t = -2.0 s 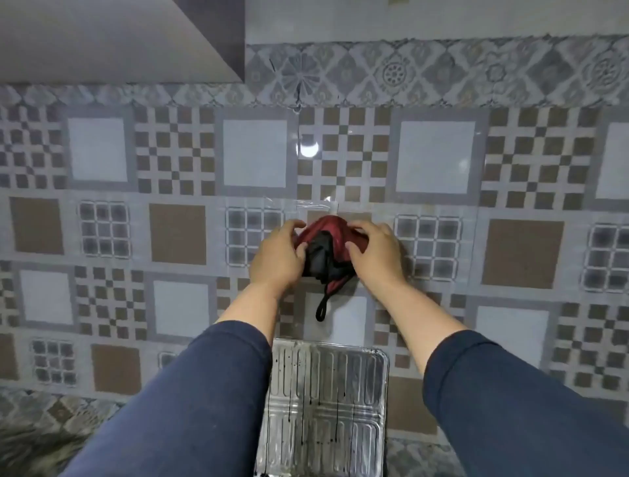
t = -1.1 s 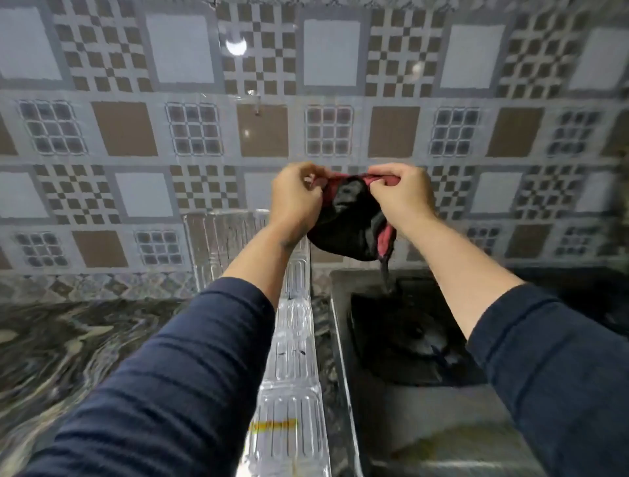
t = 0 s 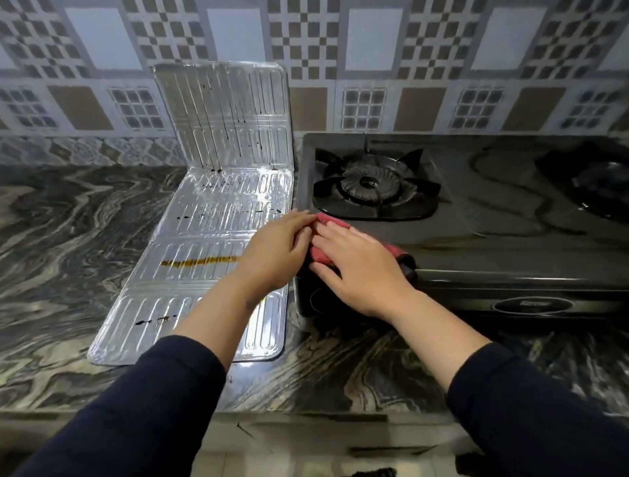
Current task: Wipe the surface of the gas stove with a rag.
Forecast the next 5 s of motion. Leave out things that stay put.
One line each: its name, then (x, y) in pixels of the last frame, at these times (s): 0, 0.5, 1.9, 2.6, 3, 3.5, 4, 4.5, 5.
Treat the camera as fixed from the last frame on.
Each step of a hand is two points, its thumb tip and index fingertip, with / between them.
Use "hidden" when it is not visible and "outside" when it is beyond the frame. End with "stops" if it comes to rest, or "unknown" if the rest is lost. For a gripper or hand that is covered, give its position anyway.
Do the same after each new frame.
red and black rag: (352, 251) (358, 248) (479, 247) (566, 247) outside outside (621, 252) (545, 231) (499, 168)
left hand: (307, 228)/(316, 213) (317, 221)/(317, 231) (444, 227)/(451, 220) (520, 224)/(527, 209) (574, 217)/(580, 199) (577, 201)/(585, 183) (548, 200)/(561, 181) (487, 189)/(498, 169) (481, 149)/(484, 135)
right hand: (313, 264)/(313, 235) (325, 256)/(329, 229) (466, 247)/(466, 221) (552, 227)/(559, 206) outside outside (603, 233)/(624, 218) (516, 223)/(527, 199) (485, 159)/(490, 145)

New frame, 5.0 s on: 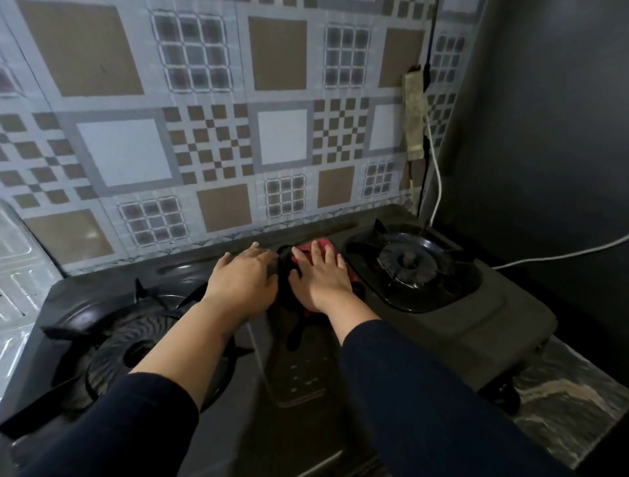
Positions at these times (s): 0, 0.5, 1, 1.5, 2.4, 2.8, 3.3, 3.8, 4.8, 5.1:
red and black rag: (311, 270) (308, 242) (362, 215) (388, 207) (272, 284) (258, 266) (218, 268) (105, 281) (228, 267) (249, 297)
left hand: (274, 270)/(278, 248) (276, 246)/(279, 225) (293, 237)/(294, 218) (289, 224)/(292, 206) (237, 280)/(222, 258) (211, 275)/(200, 255) (123, 288)/(104, 272) (75, 309)/(20, 296) (172, 281)/(146, 259) (206, 309)/(184, 282)
right hand: (292, 268)/(297, 245) (295, 239)/(306, 221) (348, 206)/(369, 200) (361, 201)/(389, 194) (255, 299)/(251, 273) (240, 273)/(234, 251) (200, 275)/(185, 251) (72, 313)/(54, 278) (215, 276)/(206, 256) (236, 303)/(232, 279)

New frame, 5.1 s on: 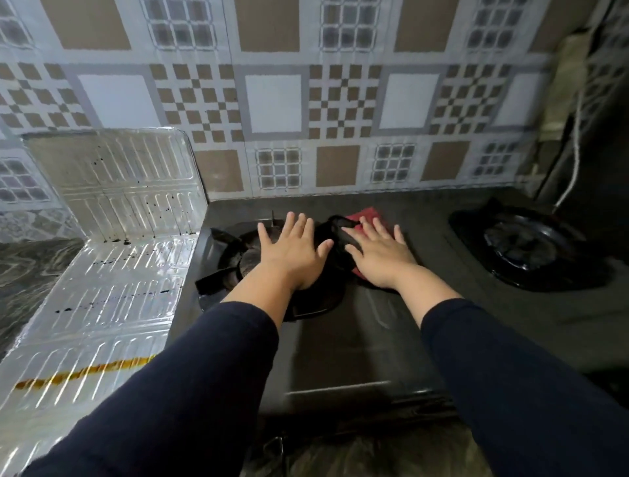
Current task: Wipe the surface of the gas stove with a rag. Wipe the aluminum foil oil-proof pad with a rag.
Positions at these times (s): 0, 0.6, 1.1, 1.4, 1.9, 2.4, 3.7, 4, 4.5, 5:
red and black rag: (358, 241) (334, 341) (120, 398) (34, 443) outside (81, 458) (67, 387) (70, 388) outside (9, 375)
ribbed aluminum foil oil-proof pad: (128, 270) (128, 270) (128, 270) (128, 270) (128, 270) (128, 270) (138, 289) (146, 287) (141, 285) (137, 287)
left hand: (329, 238)/(310, 216) (293, 312)/(286, 270) (32, 375)/(42, 332) outside outside outside outside outside outside outside
right hand: (348, 243)/(344, 223) (315, 347)/(328, 316) (88, 383)/(109, 368) outside/(32, 407) outside outside/(63, 450) (49, 404)/(53, 375) (49, 407)/(52, 377) outside outside

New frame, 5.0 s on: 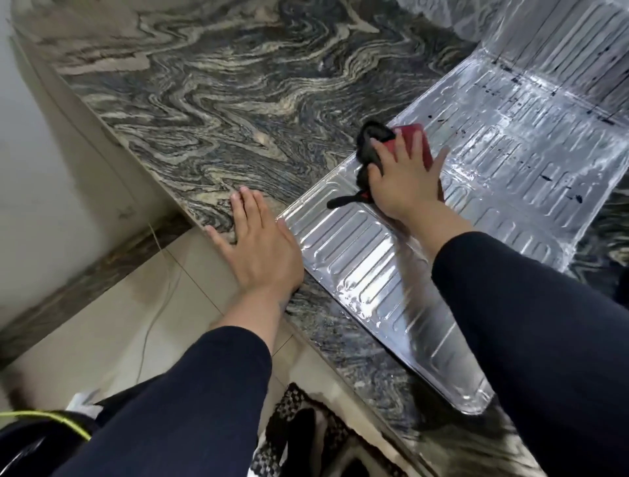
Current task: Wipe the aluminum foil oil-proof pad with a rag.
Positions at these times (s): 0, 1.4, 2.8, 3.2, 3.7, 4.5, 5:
red and black rag: (393, 157) (328, 266) (347, 155) (412, 140) (475, 214) (398, 228) (466, 172)
ribbed aluminum foil oil-proof pad: (511, 148) (439, 193) (444, 193) (436, 194) (433, 192) (344, 219) (347, 233)
left hand: (275, 219)/(251, 188) (284, 186)/(264, 164) (294, 189)/(280, 154) (298, 187)/(280, 152) (297, 189)/(280, 155) (316, 170)/(293, 142) (316, 171)/(292, 142)
right hand: (372, 162)/(375, 138) (301, 281)/(308, 238) (332, 156)/(335, 133) (394, 138)/(404, 118) (451, 215)/(465, 188) (386, 237)/(385, 204) (444, 171)/(460, 151)

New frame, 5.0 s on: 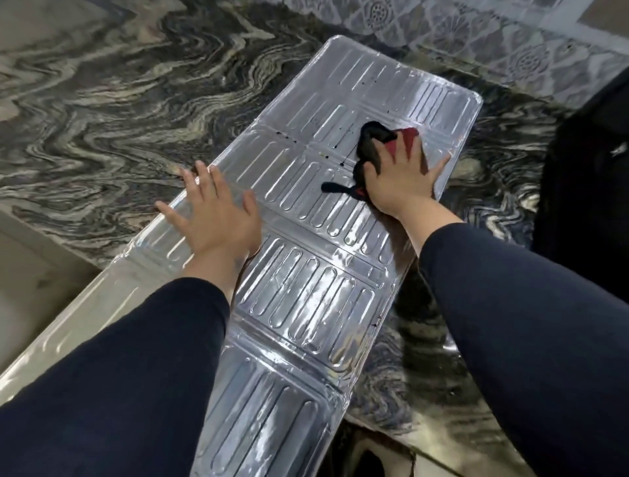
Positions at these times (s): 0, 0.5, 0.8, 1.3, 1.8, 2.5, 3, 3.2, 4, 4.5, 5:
red and black rag: (388, 157) (338, 273) (363, 222) (337, 162) (361, 116) (317, 130) (340, 122) (321, 118) (376, 84) (442, 107) (298, 113)
ribbed aluminum foil oil-proof pad: (295, 241) (295, 235) (299, 233) (295, 238) (300, 245) (304, 246) (304, 245) (306, 243) (310, 256) (308, 253) (305, 256)
left hand: (244, 190)/(210, 165) (244, 192)/(210, 166) (246, 190)/(212, 164) (247, 188)/(212, 161) (231, 179)/(198, 154) (262, 129)/(250, 105) (264, 127)/(250, 103) (263, 129)/(250, 103) (261, 129)/(247, 104) (263, 128)/(248, 105) (254, 132)/(238, 101)
right hand: (369, 161)/(378, 139) (322, 277)/(322, 237) (332, 227)/(340, 190) (312, 177)/(303, 150) (338, 127)/(332, 106) (294, 147)/(279, 128) (315, 134)/(307, 117) (294, 134)/(281, 119) (353, 92)/(357, 75) (419, 109)/(430, 93) (272, 130)/(256, 117)

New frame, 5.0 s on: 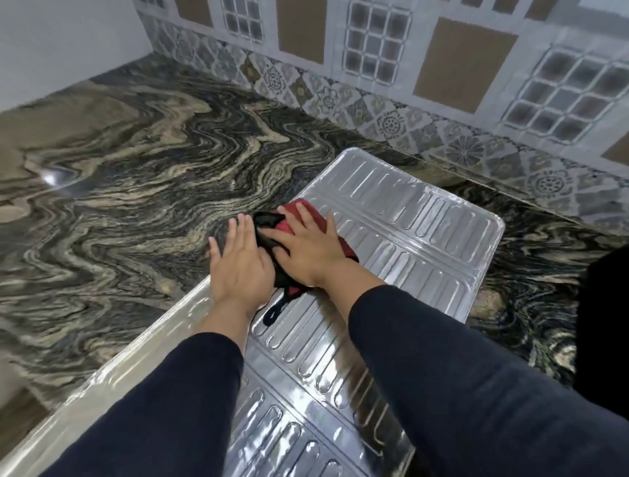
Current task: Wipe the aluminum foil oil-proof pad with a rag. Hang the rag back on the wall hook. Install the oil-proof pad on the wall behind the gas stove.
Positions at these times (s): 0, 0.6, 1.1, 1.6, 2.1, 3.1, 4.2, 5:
red and black rag: (298, 244) (470, 261) outside hidden outside outside stops
ribbed aluminum foil oil-proof pad: (293, 403) (306, 413) (425, 370) (425, 370) (425, 370) (425, 370) (235, 402) hidden
left hand: (255, 246)/(242, 213) (315, 235)/(303, 199) outside unknown
right hand: (273, 246)/(260, 228) (478, 236)/(474, 221) outside unknown

